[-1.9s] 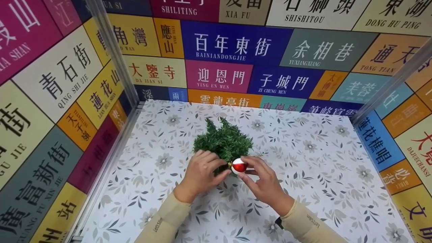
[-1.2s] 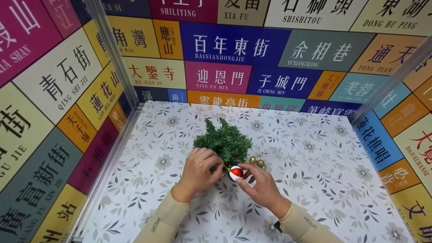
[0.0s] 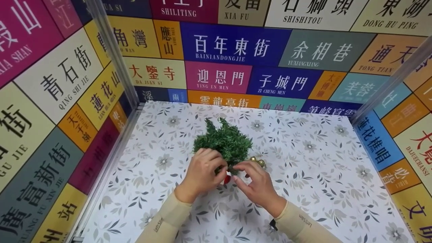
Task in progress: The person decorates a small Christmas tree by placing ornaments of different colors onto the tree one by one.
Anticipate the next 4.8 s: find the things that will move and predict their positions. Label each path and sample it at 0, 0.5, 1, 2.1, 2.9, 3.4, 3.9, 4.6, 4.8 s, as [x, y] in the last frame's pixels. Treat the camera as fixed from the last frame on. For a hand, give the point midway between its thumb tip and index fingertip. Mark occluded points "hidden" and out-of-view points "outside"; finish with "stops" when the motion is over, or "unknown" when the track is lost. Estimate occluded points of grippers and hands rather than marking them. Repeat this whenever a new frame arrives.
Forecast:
red and white ball ornament: [227, 178] [228, 179] [226, 175] [225, 167] [221, 167] [221, 167] [222, 171] stops
left hand: [230, 162] [230, 161] [227, 160] [226, 151] [226, 153] [225, 152] [225, 146] stops
right hand: [238, 170] [233, 167] [237, 164] [238, 153] [237, 155] [238, 154] [252, 157] [272, 159] [268, 159]

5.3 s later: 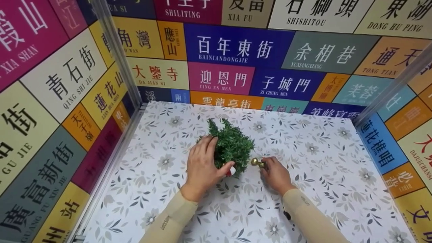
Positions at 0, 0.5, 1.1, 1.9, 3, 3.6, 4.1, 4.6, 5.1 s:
textured gold ball ornament: [261, 165] [261, 165] [262, 165] [262, 165] [262, 164] [262, 164] [269, 165] [272, 167] [268, 167]
left hand: [229, 146] [227, 146] [224, 147] [221, 147] stops
right hand: [265, 161] [266, 162] [266, 162] [266, 162] [266, 161] [267, 161] [273, 161] stops

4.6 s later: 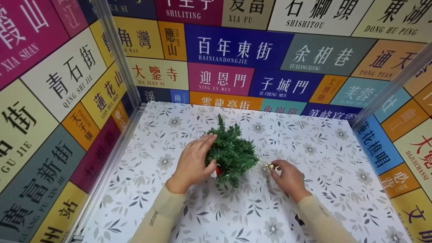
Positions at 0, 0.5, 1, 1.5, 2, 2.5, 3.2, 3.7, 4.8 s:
textured gold ball ornament: [271, 167] [267, 167] [260, 167] [252, 168] [241, 168] [239, 168] [238, 175] [236, 177] [231, 181]
left hand: [220, 144] [220, 144] [223, 145] [232, 152] [237, 164] [237, 164] [229, 161] [232, 163] [230, 169]
right hand: [275, 163] [272, 164] [266, 164] [256, 166] [247, 166] [245, 167] [244, 172] [243, 173] [240, 176]

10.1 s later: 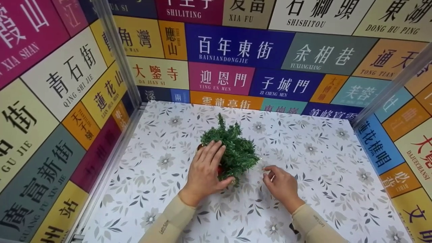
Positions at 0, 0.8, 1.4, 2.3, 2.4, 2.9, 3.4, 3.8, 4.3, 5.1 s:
left hand: [233, 159] [233, 160] [233, 160] [231, 160] [231, 160] [229, 160] [226, 161] [223, 161] unknown
right hand: [269, 169] [268, 160] [261, 157] [258, 156] [258, 156] [258, 157] [261, 161] [260, 158] [259, 158] [263, 156]

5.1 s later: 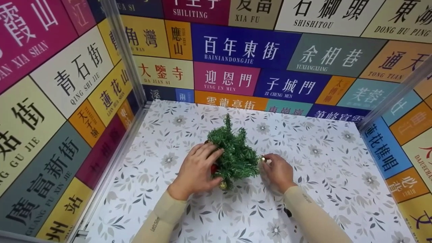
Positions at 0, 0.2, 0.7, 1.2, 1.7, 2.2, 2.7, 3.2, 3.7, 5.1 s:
smooth gold ball ornament: [263, 159] [265, 159] [265, 159] [263, 162] [261, 165] [258, 169] [255, 172] [250, 173] [247, 177] hidden
right hand: [267, 157] [269, 157] [269, 157] [269, 161] [266, 163] [263, 167] [261, 169] [256, 171] [252, 175] [248, 179]

